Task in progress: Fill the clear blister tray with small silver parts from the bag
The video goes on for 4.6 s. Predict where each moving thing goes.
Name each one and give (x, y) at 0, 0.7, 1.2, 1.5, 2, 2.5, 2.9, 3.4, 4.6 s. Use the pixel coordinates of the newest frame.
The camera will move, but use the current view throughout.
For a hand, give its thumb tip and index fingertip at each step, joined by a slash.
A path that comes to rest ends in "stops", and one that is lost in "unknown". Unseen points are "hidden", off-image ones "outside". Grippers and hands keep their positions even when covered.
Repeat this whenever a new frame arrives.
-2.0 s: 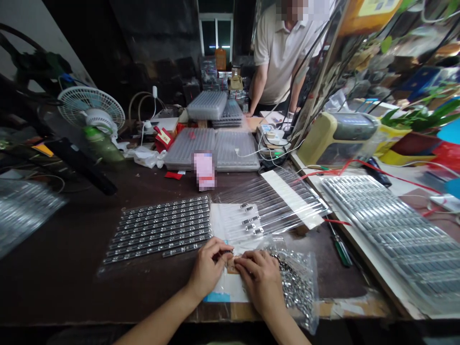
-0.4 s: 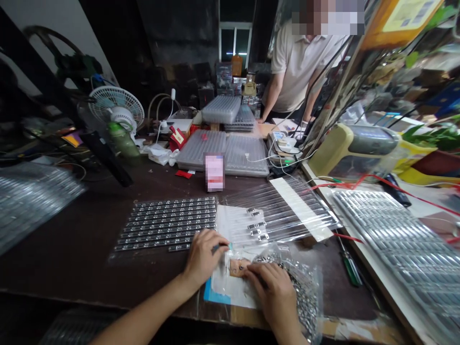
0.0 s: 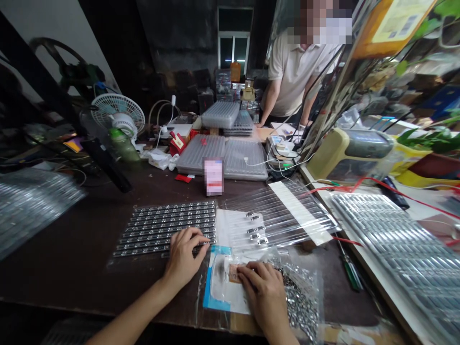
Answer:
small silver clasp: (252, 231) (225, 250) (241, 273) (242, 272) (235, 262) (248, 268) (250, 274) (224, 250) hidden
small silver clasp: (254, 237) (254, 237) (254, 237) (254, 237) (254, 237) (254, 237) (254, 237) (254, 237) (230, 258)
left hand: (208, 242)/(211, 242) (231, 251)/(237, 249) (240, 272)/(247, 269) (240, 273)/(247, 271) (233, 259)/(238, 258) (247, 268)/(251, 265) (250, 277)/(253, 276) (227, 251)/(229, 249) (232, 260)/(238, 257)
right hand: (244, 271)/(239, 268) (269, 279)/(265, 273) (271, 277)/(265, 268) (269, 276)/(263, 269) (242, 269)/(237, 266) (270, 278)/(265, 275) (272, 278)/(269, 276) (257, 276)/(254, 273) (271, 277)/(267, 270)

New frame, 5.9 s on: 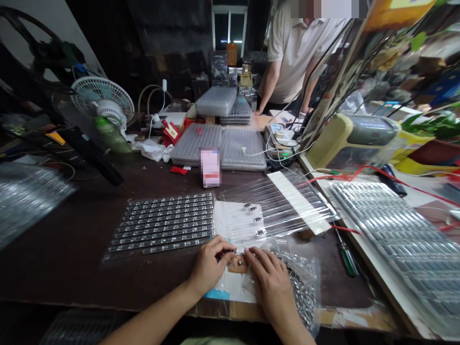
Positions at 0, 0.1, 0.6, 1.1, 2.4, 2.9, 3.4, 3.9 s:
small silver clasp: (234, 251) (234, 252) (248, 263) (248, 266) hidden hidden hidden hidden
small silver clasp: (247, 205) (247, 205) (247, 205) (247, 205) (240, 201) (236, 257) (241, 264) (235, 252)
left hand: (233, 252)/(237, 250) (233, 252)/(237, 250) (249, 264)/(253, 262) (249, 269)/(254, 268) (237, 200)/(239, 199) (235, 258)/(239, 257) (240, 263)/(244, 262) (231, 249)/(236, 249)
right hand: (255, 266)/(244, 253) (268, 274)/(252, 260) (267, 269)/(265, 266) (271, 269)/(267, 263) (275, 270)/(266, 263) (273, 266)/(268, 261) (265, 268)/(259, 264) (240, 260)/(235, 258)

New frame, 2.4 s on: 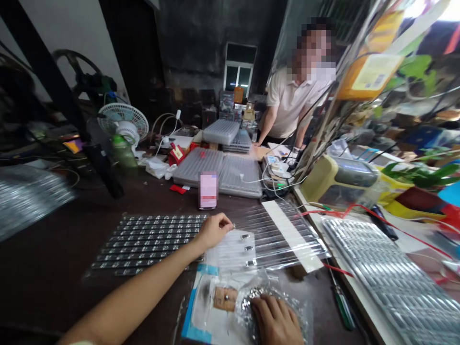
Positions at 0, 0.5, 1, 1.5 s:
small silver clasp: (233, 226) (222, 289) (227, 298) (222, 283)
left hand: (230, 225)/(233, 225) (222, 291)/(226, 289) (226, 297)/(230, 296) (219, 279)/(224, 279)
right hand: (262, 310)/(254, 301) (260, 304)/(255, 297) (252, 306)/(246, 300) (226, 293)/(222, 291)

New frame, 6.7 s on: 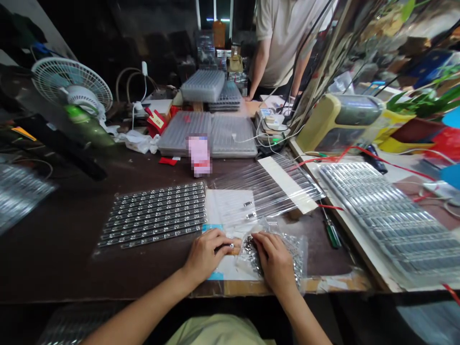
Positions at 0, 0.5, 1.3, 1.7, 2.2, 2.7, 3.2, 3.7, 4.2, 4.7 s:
small silver clasp: (247, 203) (247, 203) (247, 203) (247, 203) (247, 203) (247, 203) (244, 200) (228, 242) (232, 245) (225, 236)
left hand: (230, 246)/(236, 243) (231, 245)/(235, 244) (235, 237)/(239, 236) (241, 248)/(244, 246) (225, 232)/(228, 231) (194, 223)/(197, 222) (243, 201)/(242, 201) (227, 243)/(231, 242) (232, 246)/(236, 244) (224, 234)/(228, 234)
right hand: (257, 241)/(251, 235) (249, 243)/(247, 244) (256, 247)/(252, 242) (259, 246)/(253, 239) (259, 248)/(254, 242) (233, 245)/(230, 245) (259, 247)/(250, 235) (260, 245)/(256, 240) (261, 247)/(253, 240) (232, 243)/(228, 242)

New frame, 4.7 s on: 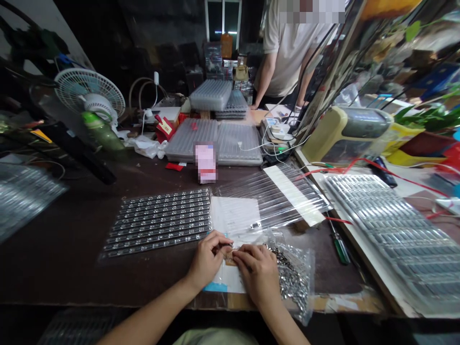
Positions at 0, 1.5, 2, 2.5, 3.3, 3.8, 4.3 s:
small silver clasp: (231, 247) (208, 236) hidden hidden hidden hidden hidden
small silver clasp: (254, 225) (254, 225) (254, 225) (225, 241) (237, 255) (237, 257) (232, 246)
left hand: (229, 244)/(233, 244) (212, 234)/(212, 233) (244, 226)/(245, 226) (228, 242)/(233, 239) (237, 257)/(242, 253) (237, 256)/(240, 255) (232, 245)/(236, 245)
right hand: (236, 254)/(233, 252) (249, 257)/(246, 258) (241, 256)/(236, 250) (265, 259)/(261, 257) (267, 256)/(260, 248) (257, 256)/(255, 256) (252, 258)/(244, 247)

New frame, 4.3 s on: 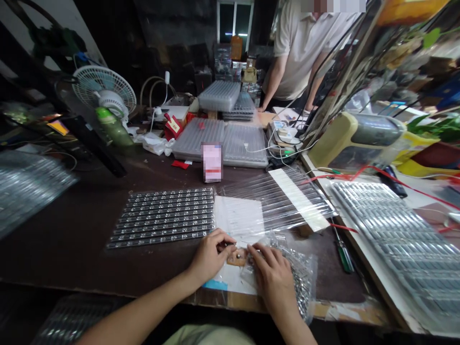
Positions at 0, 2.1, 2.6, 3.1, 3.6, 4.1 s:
empty clear blister tray lid: (245, 142) (245, 142) (245, 142) (245, 141) (277, 99) (172, 205)
right hand: (254, 259)/(247, 247) (295, 163)/(287, 159) (293, 163)/(286, 159) (280, 154)/(278, 151) (301, 120)/(303, 117) (215, 218)/(228, 200)

